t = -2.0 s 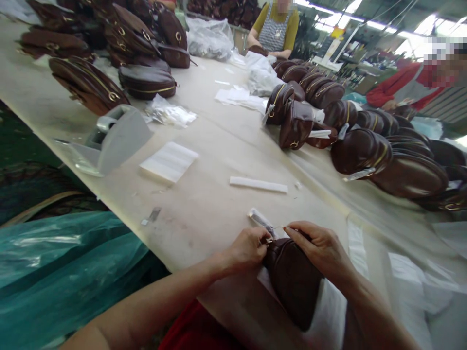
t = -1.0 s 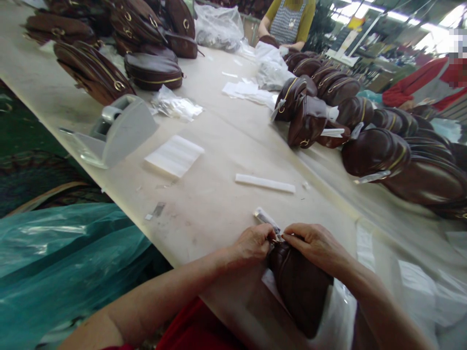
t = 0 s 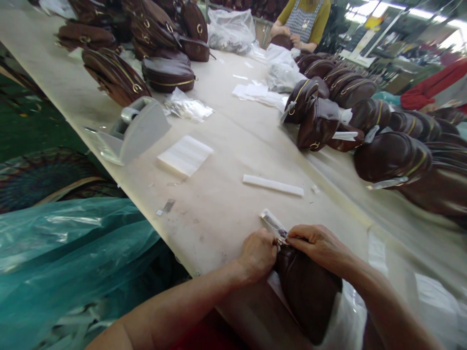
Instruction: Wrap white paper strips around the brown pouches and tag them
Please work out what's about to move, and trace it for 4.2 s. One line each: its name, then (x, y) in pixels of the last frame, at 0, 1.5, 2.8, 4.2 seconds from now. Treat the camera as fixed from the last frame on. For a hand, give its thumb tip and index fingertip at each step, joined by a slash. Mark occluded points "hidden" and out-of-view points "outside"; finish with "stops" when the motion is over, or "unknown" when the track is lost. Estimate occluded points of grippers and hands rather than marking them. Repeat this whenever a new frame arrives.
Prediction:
left hand: (273, 245)/(278, 252) (260, 230)/(259, 231) (279, 229)/(273, 231) (276, 228)/(276, 218)
right hand: (288, 239)/(288, 249) (278, 237)/(271, 241) (299, 234)/(300, 238) (303, 238)/(299, 236)

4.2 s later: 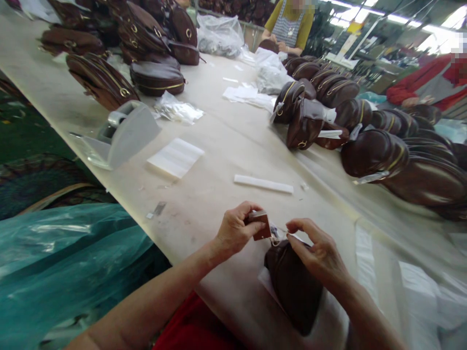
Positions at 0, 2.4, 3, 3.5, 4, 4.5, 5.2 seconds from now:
brown leather pouch: (374, 156) (374, 156) (375, 150) (366, 199) (342, 272) (350, 272) (350, 272)
left hand: (264, 224)/(264, 215) (332, 246)/(326, 244) unknown
right hand: (291, 232)/(288, 232) (461, 258)/(439, 253) (378, 153)/(412, 150) (379, 210)/(424, 192) (400, 317)/(408, 287) (394, 299)/(396, 281) (387, 299)/(384, 276)

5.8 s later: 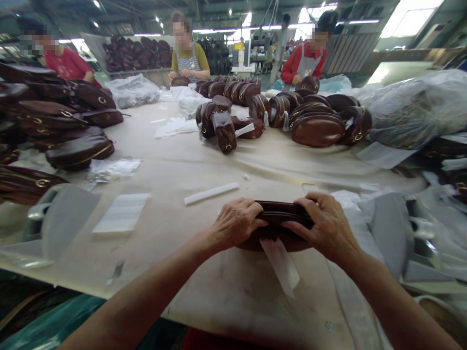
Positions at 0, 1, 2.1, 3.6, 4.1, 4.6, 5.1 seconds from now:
brown leather pouch: (274, 226) (277, 246) (259, 239) (237, 242) (241, 254) (251, 239) (277, 239)
narrow white foam strip: (211, 193) (211, 193) (211, 193) (257, 215) (234, 221) (248, 219) (270, 220)
left hand: (265, 220)/(259, 214) (269, 229)/(268, 216) (279, 241)/(271, 221) (263, 245)/(267, 238) (266, 241)/(267, 224) (265, 235)/(266, 223) (275, 232)/(268, 213)
right hand: (286, 223)/(292, 204) (278, 238)/(284, 230) (321, 217)/(326, 222) (289, 234)/(274, 218) (283, 237)/(266, 220) (282, 238)/(275, 215) (282, 235)/(278, 213)

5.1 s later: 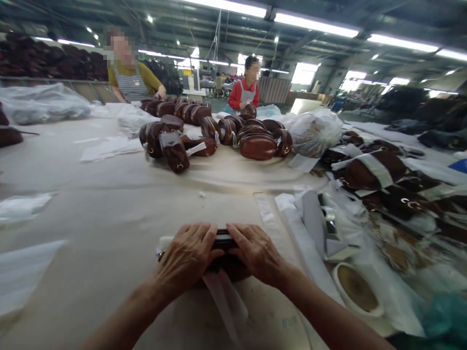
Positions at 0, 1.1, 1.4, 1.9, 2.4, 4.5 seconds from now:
brown leather pouch: (217, 256) (240, 255) (243, 252) (252, 251) (255, 253) (250, 256)
left hand: (224, 247)/(217, 230) (244, 220)/(233, 230) (249, 222)/(235, 230) (254, 222)/(246, 227) (258, 222)/(252, 227) (244, 227)/(239, 229)
right hand: (230, 249)/(225, 228) (268, 292)/(254, 277) (252, 320)/(246, 305) (248, 318)/(238, 300) (248, 319)/(239, 302) (282, 236)/(277, 227)

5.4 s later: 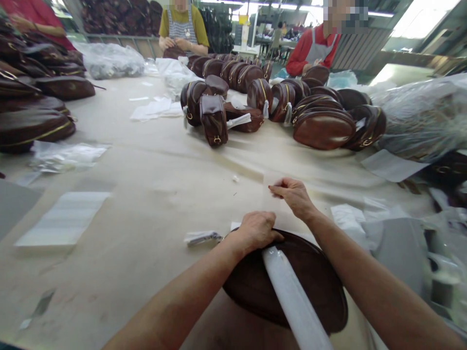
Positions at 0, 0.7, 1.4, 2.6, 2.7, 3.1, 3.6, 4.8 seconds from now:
brown leather pouch: (285, 280) (282, 282) (277, 273) (282, 268) stops
white paper strip: (272, 196) (286, 250) (285, 269) (289, 271) (289, 275) (288, 277) (288, 275) (283, 255)
left hand: (284, 238)/(273, 230) (267, 236)/(271, 231) (265, 235)/(265, 233) outside/(294, 349) outside/(295, 345) (275, 330)/(285, 303) (279, 335)/(291, 318) (266, 320)/(285, 309)
right hand: (268, 185)/(274, 191) (291, 252)/(288, 251) (288, 283)/(291, 289) (293, 286)/(288, 279) (294, 295)/(286, 282) (291, 312)/(284, 309) (309, 343)/(285, 305) (305, 317)/(280, 298)

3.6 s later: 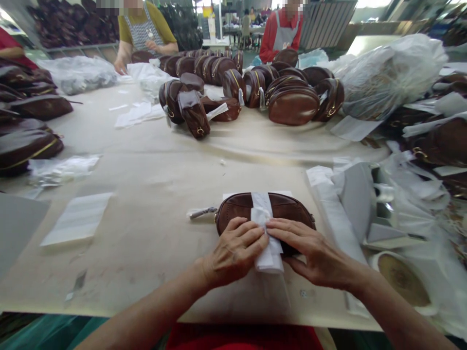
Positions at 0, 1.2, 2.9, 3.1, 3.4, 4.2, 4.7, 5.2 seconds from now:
brown leather pouch: (264, 223) (264, 223) (264, 223) (264, 223) (264, 223) (264, 223) (259, 211) (257, 211)
white paper strip: (262, 208) (261, 204) hidden hidden hidden (265, 204) (262, 201) (256, 196)
white paper strip: hidden hidden hidden hidden hidden (302, 285) (295, 241) (289, 236)
right hand: (286, 253)/(266, 232) (285, 244)/(266, 236) (320, 254)/(310, 246) outside unknown

